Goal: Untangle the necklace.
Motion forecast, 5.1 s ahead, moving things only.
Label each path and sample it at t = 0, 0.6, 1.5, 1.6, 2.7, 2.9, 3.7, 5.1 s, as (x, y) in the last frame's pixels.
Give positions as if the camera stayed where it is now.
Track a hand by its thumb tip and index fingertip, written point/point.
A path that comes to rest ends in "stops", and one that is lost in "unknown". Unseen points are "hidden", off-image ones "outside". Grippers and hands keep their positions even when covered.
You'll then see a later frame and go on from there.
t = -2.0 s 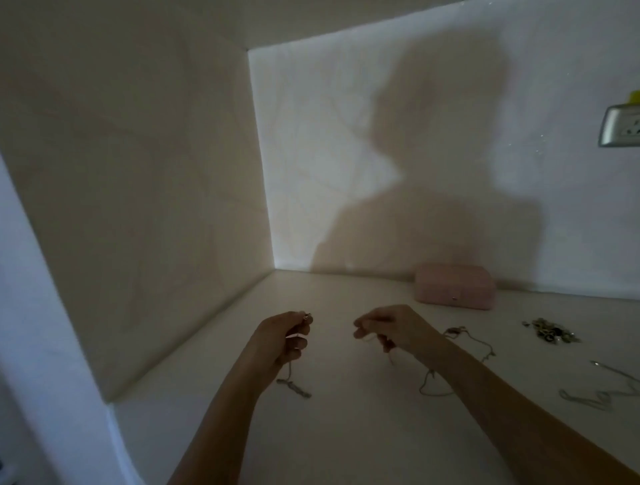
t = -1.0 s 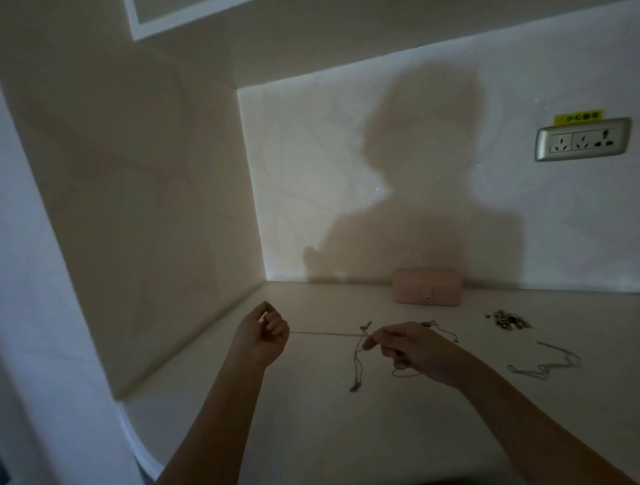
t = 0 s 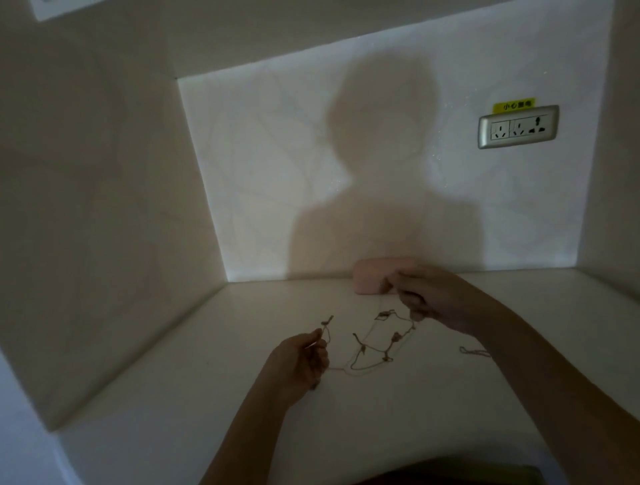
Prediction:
thin necklace with silver pendant: (362, 352) (352, 271) (280, 354) (277, 360) (269, 367) stops
necklace with small charms: (374, 352) (374, 352) (374, 352) (374, 352) (374, 373) (377, 377) (377, 396) (360, 386)
necklace with dark round pendant: (395, 318) (395, 318) (395, 318) (395, 318) (395, 318) (395, 318) (442, 333) (445, 336)
left hand: (321, 338)/(326, 337) (333, 306)/(322, 330) (260, 374)/(249, 380) (261, 374)/(245, 376) (391, 462)/(387, 392) outside/(384, 400) (369, 476)/(349, 452) (477, 389)/(492, 376)
right hand: (388, 277)/(380, 295) (389, 221)/(381, 230) (292, 304)/(286, 307) (302, 305)/(297, 307) (439, 352)/(391, 343) (455, 349)/(406, 337) (488, 342)/(463, 320) (480, 330)/(477, 339)

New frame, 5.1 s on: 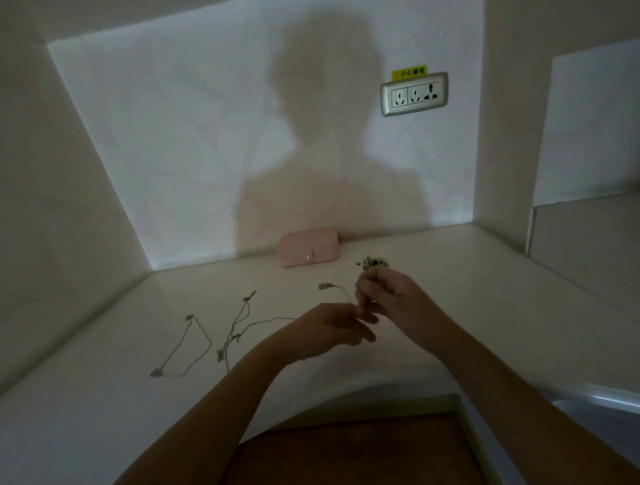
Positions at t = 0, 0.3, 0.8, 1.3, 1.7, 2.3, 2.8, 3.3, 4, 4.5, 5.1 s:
necklace with dark round pendant: (345, 295) (356, 287) (321, 300) (319, 326) (305, 334) (300, 336) (270, 332) (269, 331) (285, 297) (320, 325) (317, 325)
left hand: (361, 337)/(376, 324) (327, 300)/(337, 313) (287, 300)/(294, 309) (291, 284)/(301, 281) (275, 295)/(285, 292) (264, 289)/(266, 281) (237, 264)/(238, 257) (236, 263)/(237, 257) (180, 247)/(181, 243) (280, 266)/(284, 258) (299, 268)/(304, 271)
right hand: (360, 285)/(357, 294) (396, 230)/(384, 225) (393, 227)/(385, 222) (300, 274)/(297, 269) (276, 304)/(281, 287) (276, 288)/(281, 280) (305, 403)/(297, 387) (306, 357)/(301, 360) (335, 233)/(329, 224) (297, 259)/(287, 253) (299, 262)/(289, 262)

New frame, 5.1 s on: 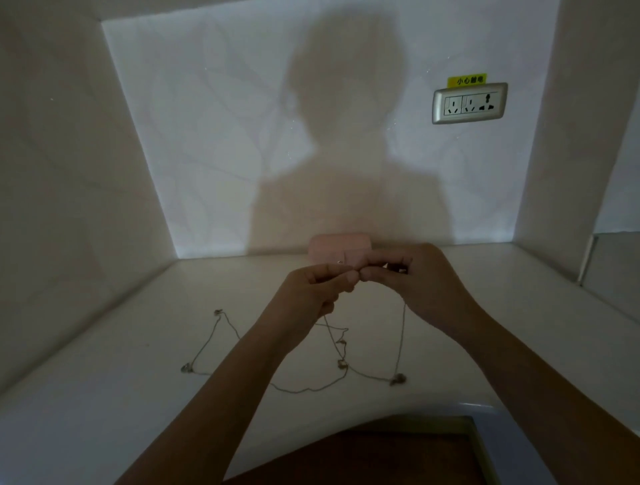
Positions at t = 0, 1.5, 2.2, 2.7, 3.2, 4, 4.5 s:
necklace with dark round pendant: (370, 340) (379, 356) (381, 349) (372, 356) (365, 349) (372, 359) (366, 356)
left hand: (354, 277)/(360, 281) (368, 301)/(376, 306) (359, 294)/(374, 298) (360, 293)/(374, 300) (361, 288)/(375, 293) (366, 293)/(368, 295) (365, 296)/(364, 300)
right hand: (359, 272)/(350, 271) (370, 300)/(366, 300) (377, 285)/(358, 278) (372, 285)/(363, 279) (373, 288)/(361, 279) (365, 284)/(366, 288) (362, 286)/(360, 292)

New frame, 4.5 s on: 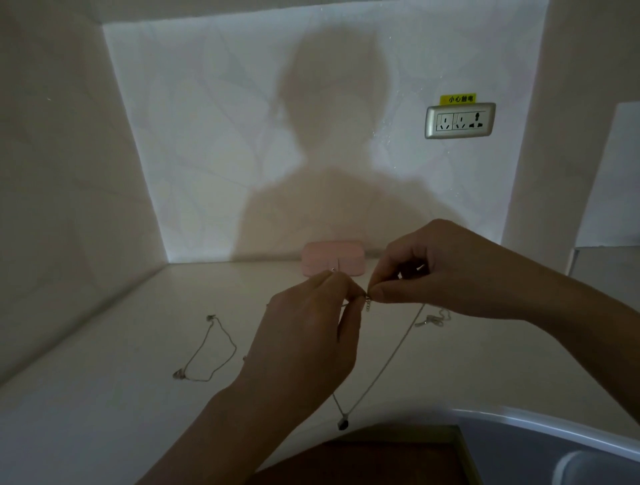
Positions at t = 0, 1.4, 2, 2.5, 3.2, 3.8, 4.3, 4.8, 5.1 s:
necklace with dark round pendant: (367, 360) (372, 366) (374, 362) (380, 370) (378, 374) (388, 372) (385, 358) stops
left hand: (367, 302)/(366, 306) (380, 301)/(383, 299) (379, 296)/(380, 296) (371, 318)/(369, 324) (373, 301)/(368, 314) (387, 309)/(386, 311) (379, 302)/(378, 313) (388, 303)/(387, 314) (390, 295)/(399, 306)
right hand: (364, 292)/(362, 298) (373, 316)/(373, 312) (376, 307)/(372, 308) (372, 311)/(371, 312) (376, 291)/(378, 302) (384, 291)/(382, 303) (379, 289)/(378, 296) (380, 303)/(366, 298) (389, 289)/(373, 292)

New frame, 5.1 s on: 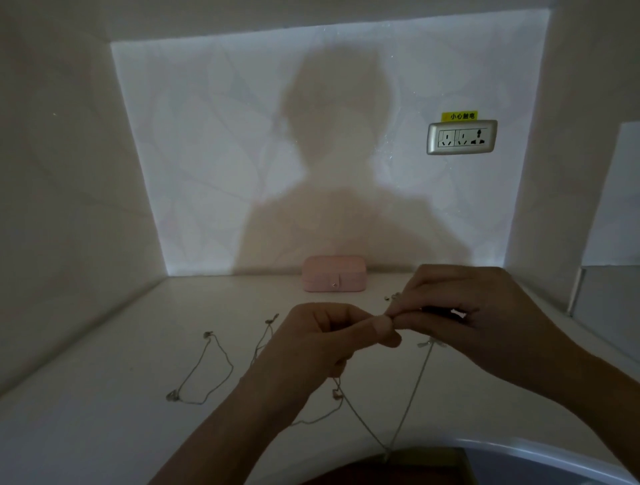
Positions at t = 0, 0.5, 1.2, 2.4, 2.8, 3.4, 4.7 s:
left hand: (393, 324)/(402, 333) (391, 336)/(400, 338) (393, 329)/(404, 328) (392, 333)/(396, 325) (388, 326)/(390, 328) (394, 329)/(401, 334) (400, 342)/(402, 358)
right hand: (392, 316)/(376, 318) (396, 343)/(394, 343) (405, 333)/(396, 331) (392, 331)/(432, 316) (389, 317)/(432, 314) (397, 321)/(427, 325) (391, 338)/(441, 300)

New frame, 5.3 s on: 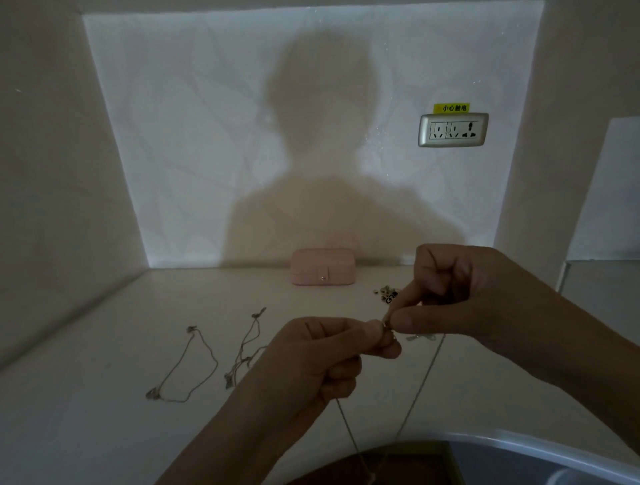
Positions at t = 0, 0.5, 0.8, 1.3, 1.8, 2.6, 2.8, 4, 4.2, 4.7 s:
necklace with dark round pendant: (385, 403) (385, 409) (378, 401) (378, 399) (388, 392) (388, 393) (389, 395) (366, 329) (346, 343) (328, 330)
plain silver chain: (420, 338) (420, 338) (420, 338) (420, 338) (420, 338) (420, 338) (420, 338) (420, 338) (420, 338) (433, 319)
left hand: (379, 331)/(399, 353) (381, 348)/(400, 357) (376, 347)/(394, 355) (385, 328)/(398, 333) (388, 338)/(393, 335) (390, 336)/(389, 343) (392, 340)/(390, 349) (338, 287)/(338, 291) (321, 291)/(320, 299) (431, 352)/(434, 323)
right hand: (393, 331)/(445, 294) (388, 334)/(446, 315) (385, 330)/(429, 317) (392, 314)/(440, 293) (391, 315)/(442, 295) (382, 328)/(417, 308) (385, 323)/(420, 313) (399, 293)/(398, 300) (430, 309)/(418, 308) (439, 319)/(429, 306)

